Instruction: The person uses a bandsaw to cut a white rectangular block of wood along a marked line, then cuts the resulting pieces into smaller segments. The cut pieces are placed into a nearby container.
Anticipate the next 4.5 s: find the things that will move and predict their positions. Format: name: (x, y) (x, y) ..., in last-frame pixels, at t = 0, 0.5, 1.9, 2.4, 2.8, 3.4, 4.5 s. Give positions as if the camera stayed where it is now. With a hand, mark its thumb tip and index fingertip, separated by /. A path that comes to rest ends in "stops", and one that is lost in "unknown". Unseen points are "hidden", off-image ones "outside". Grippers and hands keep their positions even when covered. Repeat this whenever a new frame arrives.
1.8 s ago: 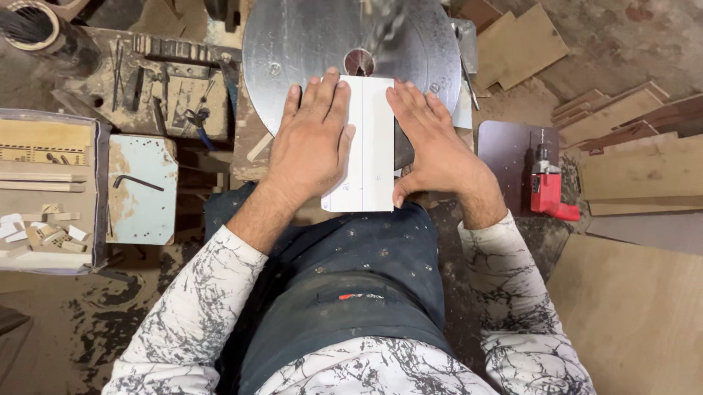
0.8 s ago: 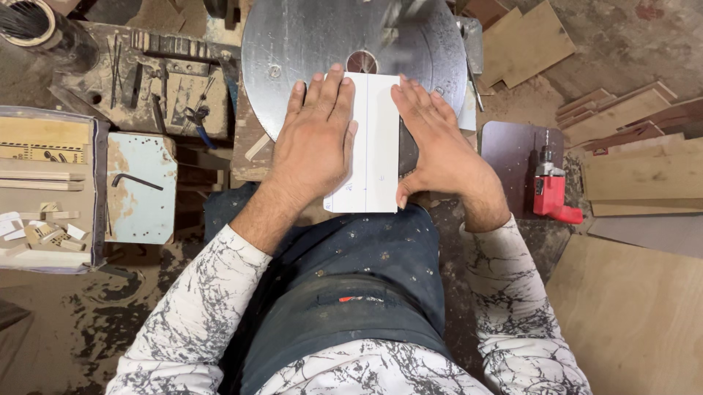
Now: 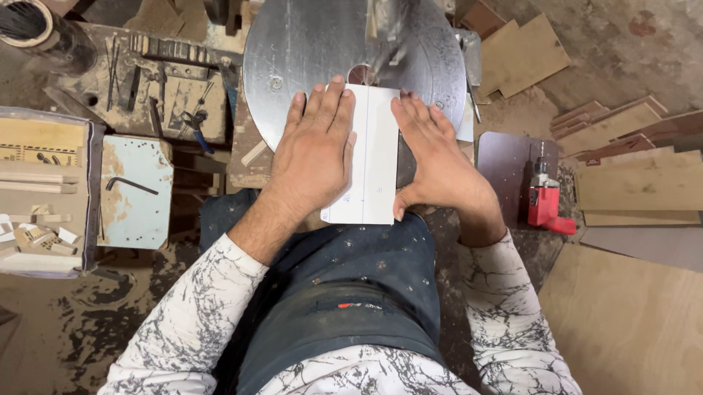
white wooden block: (362, 155) (363, 152) (365, 149) (365, 147) (364, 144) (363, 140) (365, 134)
left hand: (350, 138)/(345, 92) (351, 136)/(346, 90) (353, 130)/(348, 86) (355, 126)/(348, 83) (352, 124)/(348, 80) (352, 120)/(348, 76) (354, 113)/(347, 69)
right hand: (391, 219)/(400, 102) (391, 220)/(401, 98) (395, 215)/(403, 93) (393, 211)/(400, 91) (391, 211)/(401, 88) (393, 206)/(403, 83) (395, 200)/(403, 79)

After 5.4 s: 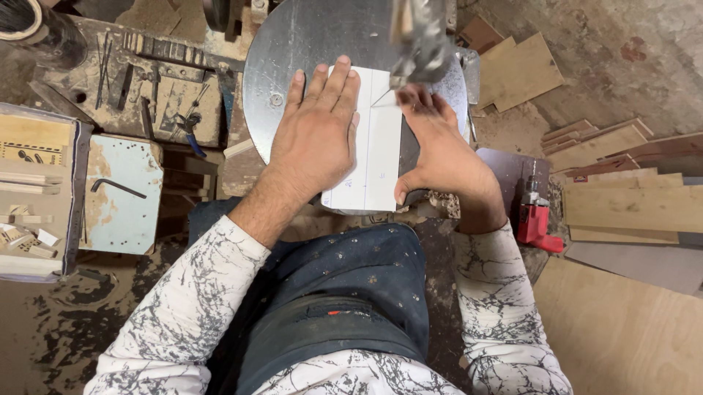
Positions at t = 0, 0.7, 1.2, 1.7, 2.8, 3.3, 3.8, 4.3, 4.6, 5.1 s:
white wooden block: (365, 139) (366, 135) (365, 130) (363, 127) (362, 120) (365, 115) (366, 111) (366, 108) (365, 104) (364, 102)
left hand: (353, 118)/(349, 74) (354, 114)/(350, 70) (353, 108)/(349, 65) (352, 106)/(348, 61) (351, 97)/(347, 53) (352, 93)/(348, 49) (351, 89)/(348, 44) (352, 85)/(347, 41) (351, 82)/(347, 38) (351, 79)/(346, 34)
right hand: (393, 205)/(402, 91) (395, 196)/(404, 91) (393, 193)/(402, 82) (391, 192)/(403, 77) (389, 186)/(410, 64) (393, 183)/(398, 83) (395, 178)/(404, 79) (398, 177)/(410, 98) (394, 173)/(413, 51) (395, 169)/(401, 89)

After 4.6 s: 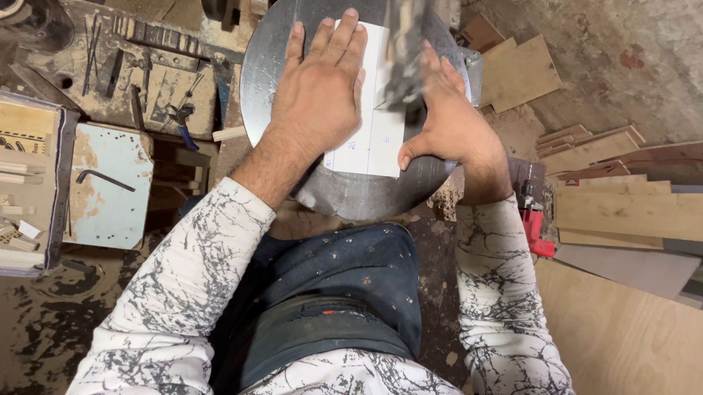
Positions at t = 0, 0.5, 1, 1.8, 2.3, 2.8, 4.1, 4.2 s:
white wooden block: (370, 99) (369, 96) (369, 94) (370, 88) (367, 84) (366, 81) (368, 71) (364, 70)
left hand: (358, 76)/(356, 29) (358, 72)/(355, 26) (356, 70)/(354, 24) (358, 63)/(355, 15) (354, 59)/(352, 11) (354, 56)/(354, 6) (356, 43)/outside (355, 40)/outside
right hand: (396, 170)/(420, 47) (398, 166)/(405, 85) (399, 168)/(401, 99) (399, 159)/(403, 72) (395, 156)/(397, 64) (399, 147)/(398, 96) (397, 119)/(403, 57) (393, 125)/(407, 25)

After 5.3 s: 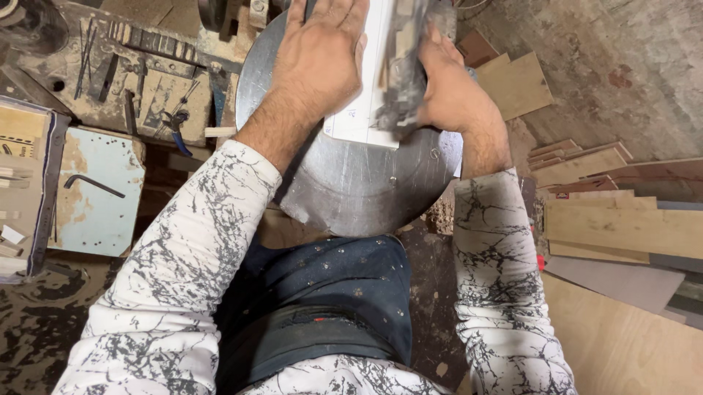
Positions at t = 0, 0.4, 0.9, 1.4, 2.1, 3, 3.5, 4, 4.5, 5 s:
white wooden block: (367, 69) (369, 65) (368, 62) (368, 58) (334, 78) (320, 158) (331, 213) (361, 212) (361, 208) (366, 202)
left hand: (360, 41)/outside (363, 37)/outside (361, 31)/outside (365, 26)/outside (336, 57)/(339, 11) (324, 139)/(321, 103) (338, 196)/(339, 159) (355, 216)/(353, 158) (328, 247)/(354, 156) (341, 243)/(359, 153)
right hand: (394, 120)/(413, 30) (400, 96)/(395, 71) (397, 114)/(421, 20) (413, 82)/(422, 32) (413, 146)/(442, 47) (379, 176)/(388, 166) (438, 218)/(453, 201) (366, 274)/(388, 166) (367, 269)/(392, 158) (374, 265)/(395, 151)

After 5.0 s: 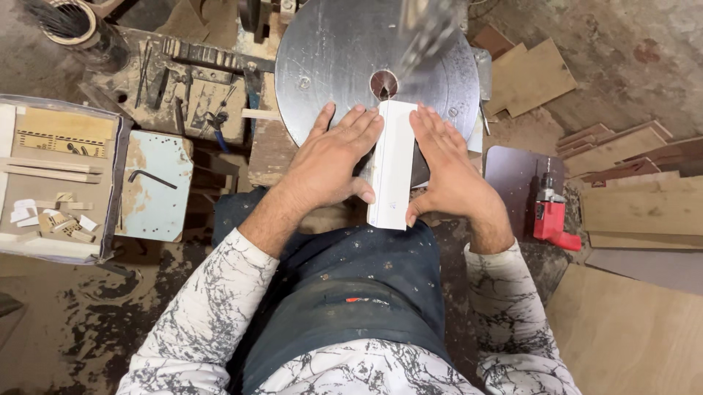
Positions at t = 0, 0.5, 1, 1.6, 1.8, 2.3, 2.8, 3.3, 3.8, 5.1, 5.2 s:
white wooden block: (392, 165) (393, 163) (393, 160) (394, 159) (394, 158) (394, 157) (395, 156) (394, 156) (396, 156) (398, 150) (398, 150)
left hand: (371, 206)/(381, 117) (367, 206)/(376, 110) (368, 204)/(377, 107) (371, 204)/(378, 105) (370, 203)/(377, 105) (373, 201)/(376, 103) (370, 201)/(379, 102) (370, 201)/(380, 101) (372, 202)/(379, 100) (376, 194)/(381, 92) (376, 194)/(381, 93)
right hand: (404, 227)/(417, 113) (405, 224)/(417, 112) (404, 223)/(418, 108) (406, 220)/(420, 107) (405, 220)/(420, 107) (404, 220)/(418, 103) (405, 220)/(420, 103) (403, 220)/(421, 103) (407, 218)/(419, 102) (409, 215)/(420, 102) (408, 213)/(422, 95)

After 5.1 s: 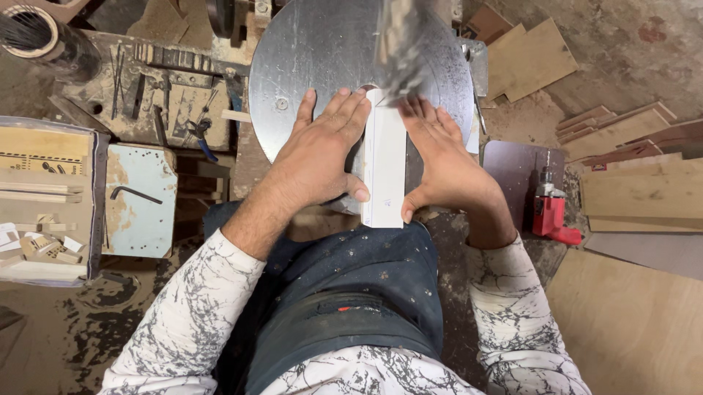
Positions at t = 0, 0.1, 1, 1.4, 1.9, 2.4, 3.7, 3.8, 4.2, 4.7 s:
white wooden block: (384, 158) (384, 158) (385, 154) (385, 151) (382, 149) (382, 146) (382, 138) (382, 136) (383, 133) (383, 128)
left hand: (363, 205)/(365, 98) (363, 205)/(364, 100) (362, 201)/(365, 97) (364, 196)/(364, 92) (360, 196)/(363, 91) (361, 193)/(363, 88) (360, 182)/(363, 79) (361, 181)/(363, 79) (361, 177)/(363, 74) (360, 172)/(363, 69)
right hand: (398, 224)/(406, 106) (396, 223)/(407, 100) (398, 221)/(408, 99) (400, 219)/(400, 99) (399, 217)/(407, 98) (397, 214)/(405, 96) (401, 201)/(408, 100) (398, 201)/(404, 84) (403, 199)/(404, 96) (401, 191)/(402, 94)

